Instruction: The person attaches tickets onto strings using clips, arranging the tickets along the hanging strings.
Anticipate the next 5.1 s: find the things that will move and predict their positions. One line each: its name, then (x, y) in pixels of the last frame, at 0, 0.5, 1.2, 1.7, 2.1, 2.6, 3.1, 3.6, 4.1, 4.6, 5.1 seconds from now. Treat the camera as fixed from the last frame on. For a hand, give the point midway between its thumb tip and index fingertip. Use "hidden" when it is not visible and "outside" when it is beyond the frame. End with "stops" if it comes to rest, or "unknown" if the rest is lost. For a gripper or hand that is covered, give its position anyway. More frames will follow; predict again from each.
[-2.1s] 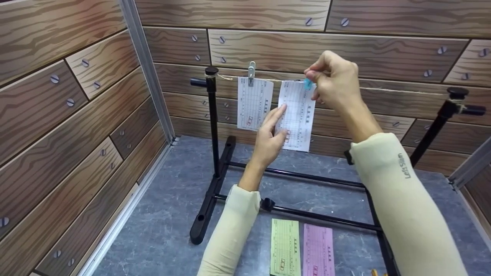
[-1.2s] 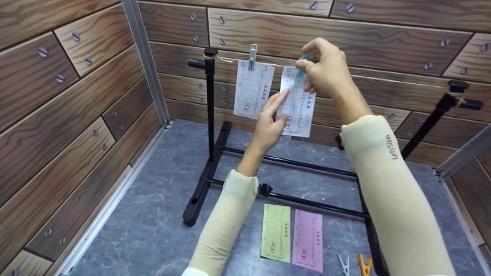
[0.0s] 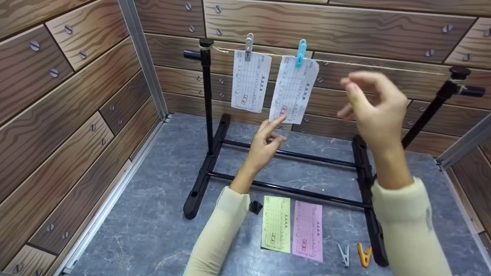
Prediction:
green paper ticket: (276, 224) (276, 224) (276, 224) (276, 224) (276, 224) (276, 224) (276, 223) (266, 241) (269, 244) (264, 238) (261, 226)
orange clothespin: (364, 255) (364, 255) (364, 255) (364, 255) (358, 250) (350, 244) (346, 243) (343, 236) (343, 223) (344, 219) (355, 206)
left hand: (290, 131) (283, 150) (270, 184) (269, 198) (269, 204) (271, 206) (272, 209) (265, 205) (270, 222) (264, 215) (260, 202)
right hand: (351, 88) (363, 141) (370, 203) (367, 232) (357, 243) (352, 242) (348, 242) (342, 227) (342, 216) (342, 210) (348, 198)

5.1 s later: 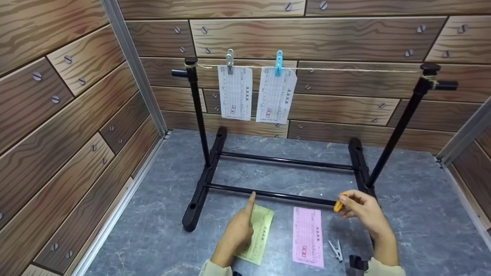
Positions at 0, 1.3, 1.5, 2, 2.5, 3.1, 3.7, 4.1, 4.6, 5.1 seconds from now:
green paper ticket: (258, 234) (271, 197) (271, 193) (269, 192) (266, 186) (270, 182) (273, 182) (274, 182) (275, 182) (280, 174)
left hand: (257, 210) (271, 179) (269, 178) (266, 181) (264, 176) (269, 179) (271, 181) (272, 181) (272, 184) (277, 180)

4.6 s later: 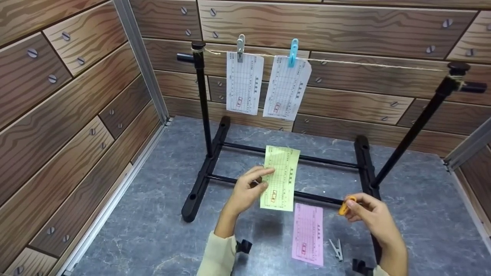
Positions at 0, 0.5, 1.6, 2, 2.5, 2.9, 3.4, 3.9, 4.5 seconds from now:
green paper ticket: (280, 178) (286, 170) (326, 113) (337, 101) (331, 97) stops
orange clothespin: (345, 206) (348, 207) (346, 206) (349, 205) (372, 178) (377, 141) (371, 109) (369, 63) (360, 51)
left hand: (276, 180) (281, 176) (313, 124) (324, 114) stops
right hand: (350, 203) (354, 204) (351, 203) (354, 202) (377, 173) (384, 140) (374, 104) (369, 67) (368, 46)

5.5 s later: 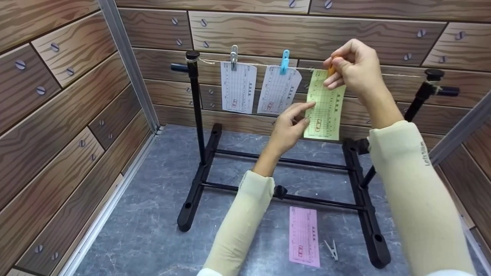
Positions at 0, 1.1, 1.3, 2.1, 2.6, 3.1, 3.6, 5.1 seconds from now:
green paper ticket: (325, 105) (327, 104) (325, 103) (326, 104) (326, 99) (331, 101) (318, 99) (317, 98)
left hand: (317, 116) (319, 115) (318, 114) (319, 114) (315, 124) (312, 129) (300, 134) (285, 207)
right hand: (336, 64) (342, 62) (341, 64) (338, 64) (351, 59) (344, 61) (333, 62) (347, 208)

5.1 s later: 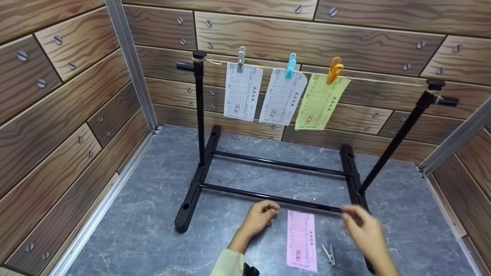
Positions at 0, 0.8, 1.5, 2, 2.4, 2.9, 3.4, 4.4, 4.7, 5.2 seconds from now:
pink paper ticket: (302, 241) (302, 241) (290, 242) (292, 240) (291, 240) (279, 236) (287, 225) (324, 184) (331, 176) (343, 163)
gray clothespin: (329, 255) (329, 255) (331, 252) (333, 248) (329, 240) (333, 228) (344, 226) (353, 216) (354, 216) (357, 214)
left hand: (283, 210) (293, 223) (286, 221) (290, 234) (283, 232) (273, 232) (285, 220) (321, 177) (325, 170) (340, 159)
right hand: (346, 213) (334, 241) (336, 242) (334, 245) (329, 233) (331, 220) (340, 220) (349, 212) (351, 212) (353, 209)

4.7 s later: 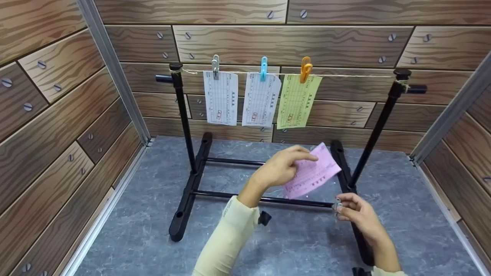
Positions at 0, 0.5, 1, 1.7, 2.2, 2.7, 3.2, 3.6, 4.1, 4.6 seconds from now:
pink paper ticket: (311, 172) (320, 157) (337, 137) (353, 110) (345, 107) stops
gray clothespin: (337, 209) (339, 206) (343, 202) (354, 198) (367, 182) (372, 147) (378, 91) (364, 67) (352, 70) (345, 74)
left hand: (309, 167) (321, 155) (336, 137) (347, 117) (339, 115) stops
right hand: (341, 206) (343, 203) (348, 199) (360, 196) (374, 183) (380, 147) (387, 92) (374, 65) (363, 65) (354, 69)

